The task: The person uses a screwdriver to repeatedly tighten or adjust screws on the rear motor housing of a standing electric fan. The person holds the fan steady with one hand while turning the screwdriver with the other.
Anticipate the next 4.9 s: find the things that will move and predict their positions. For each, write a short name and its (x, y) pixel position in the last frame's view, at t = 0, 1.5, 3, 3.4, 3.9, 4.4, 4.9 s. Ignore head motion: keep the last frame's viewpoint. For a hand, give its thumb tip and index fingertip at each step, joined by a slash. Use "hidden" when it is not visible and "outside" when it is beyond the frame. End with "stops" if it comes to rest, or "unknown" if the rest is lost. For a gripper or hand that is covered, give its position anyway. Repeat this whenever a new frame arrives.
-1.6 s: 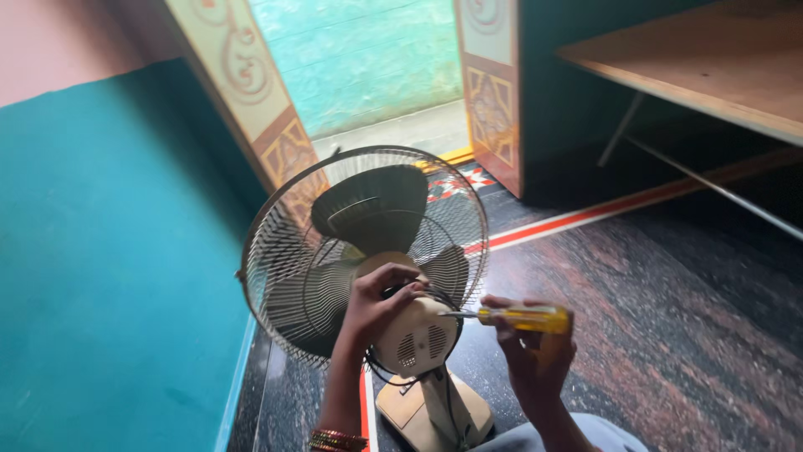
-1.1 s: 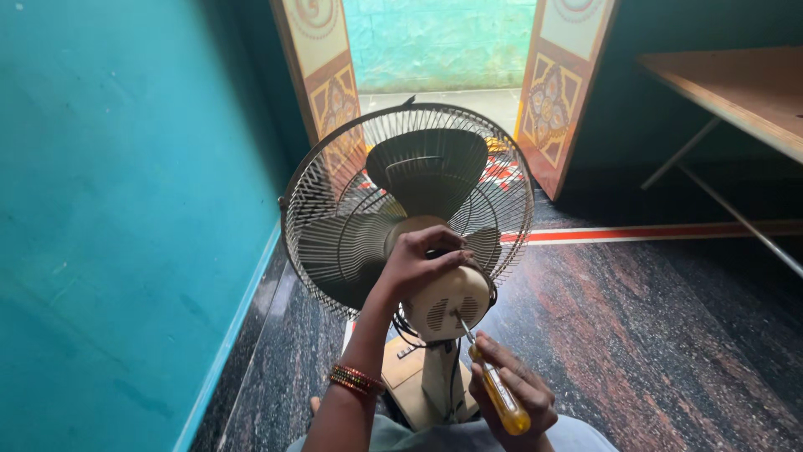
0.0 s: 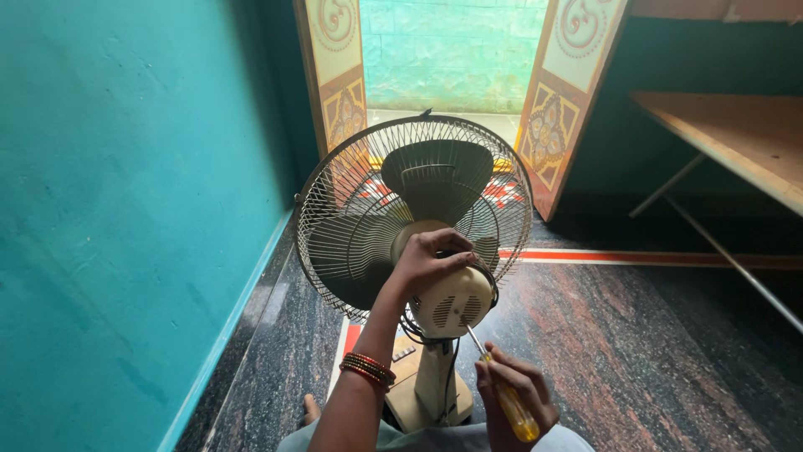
yellow-handled screwdriver: (499, 382) (490, 381) (514, 366) (521, 381) (451, 384) (550, 372) (456, 342)
right hand: (479, 370)/(488, 363) (469, 342)/(478, 349) (503, 345)/(513, 354) (503, 356)/(511, 367) (440, 367)/(445, 374) (524, 338)/(525, 343) (457, 326)/(466, 315)

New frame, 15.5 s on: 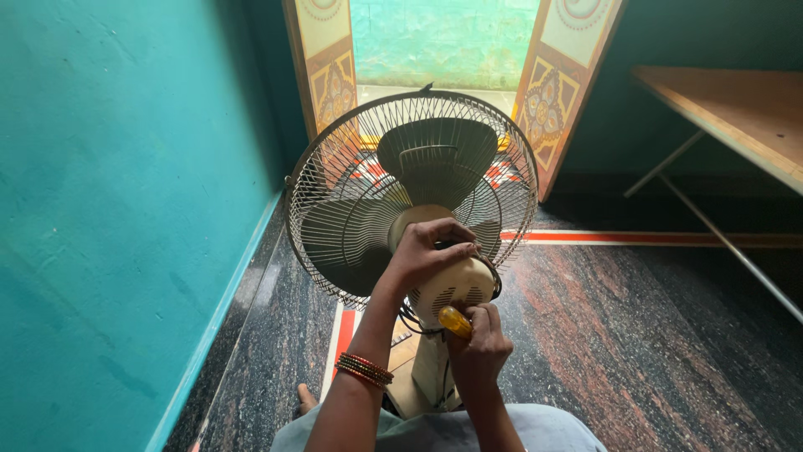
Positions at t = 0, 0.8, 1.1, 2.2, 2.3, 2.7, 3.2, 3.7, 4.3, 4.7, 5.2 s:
yellow-handled screwdriver: (458, 324) (456, 330) (455, 322) (455, 321) (455, 319) (475, 311) (461, 326) (456, 321) (464, 316) (457, 328) (460, 319)
right hand: (452, 310)/(465, 315) (461, 323)/(467, 312) (452, 313)/(465, 309) (448, 312)/(465, 312) (446, 310)/(465, 315) (457, 308)/(464, 310) (468, 323)/(466, 312) (445, 312)/(464, 316) (451, 311)/(469, 316) (459, 320)/(465, 317) (444, 308)/(469, 320)

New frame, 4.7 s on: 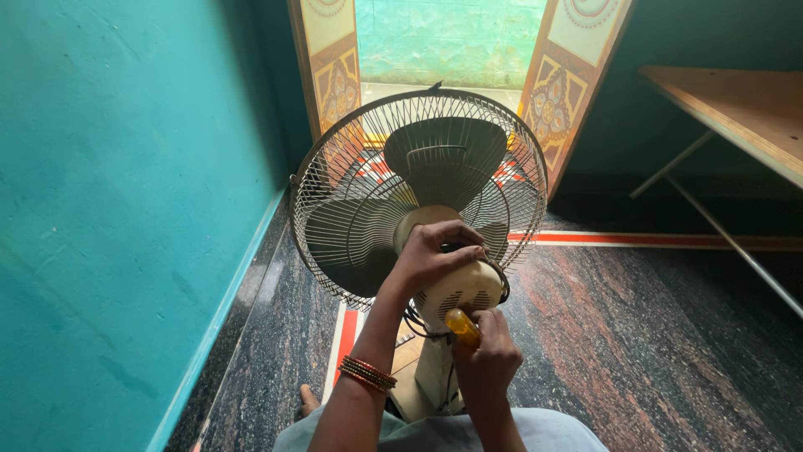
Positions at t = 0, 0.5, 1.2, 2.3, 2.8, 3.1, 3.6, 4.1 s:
yellow-handled screwdriver: (464, 329) (466, 320) (469, 319) (475, 325) (473, 324) (542, 331) (467, 331) (469, 327)
right hand: (466, 321)/(472, 318) (451, 309)/(476, 321) (455, 307)/(470, 319) (458, 309)/(466, 324) (459, 310)/(468, 324) (510, 311)/(510, 315) (465, 322)/(473, 314) (457, 315)/(474, 318)

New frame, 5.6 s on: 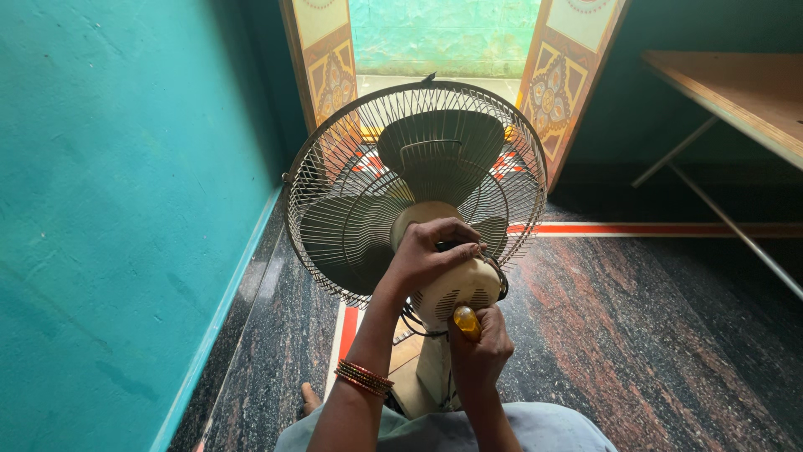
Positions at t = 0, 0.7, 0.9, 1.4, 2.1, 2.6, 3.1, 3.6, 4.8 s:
yellow-handled screwdriver: (468, 324) (477, 317) (558, 359) (526, 367) (509, 375) (503, 377) (503, 376) (499, 375) (505, 368)
right hand: (451, 310)/(471, 320) (461, 309)/(473, 321) (554, 340)/(536, 347) (526, 351)/(498, 337) (494, 361)/(509, 343) (487, 365)/(502, 346) (489, 361)/(502, 347) (483, 353)/(487, 342) (471, 323)/(479, 328)

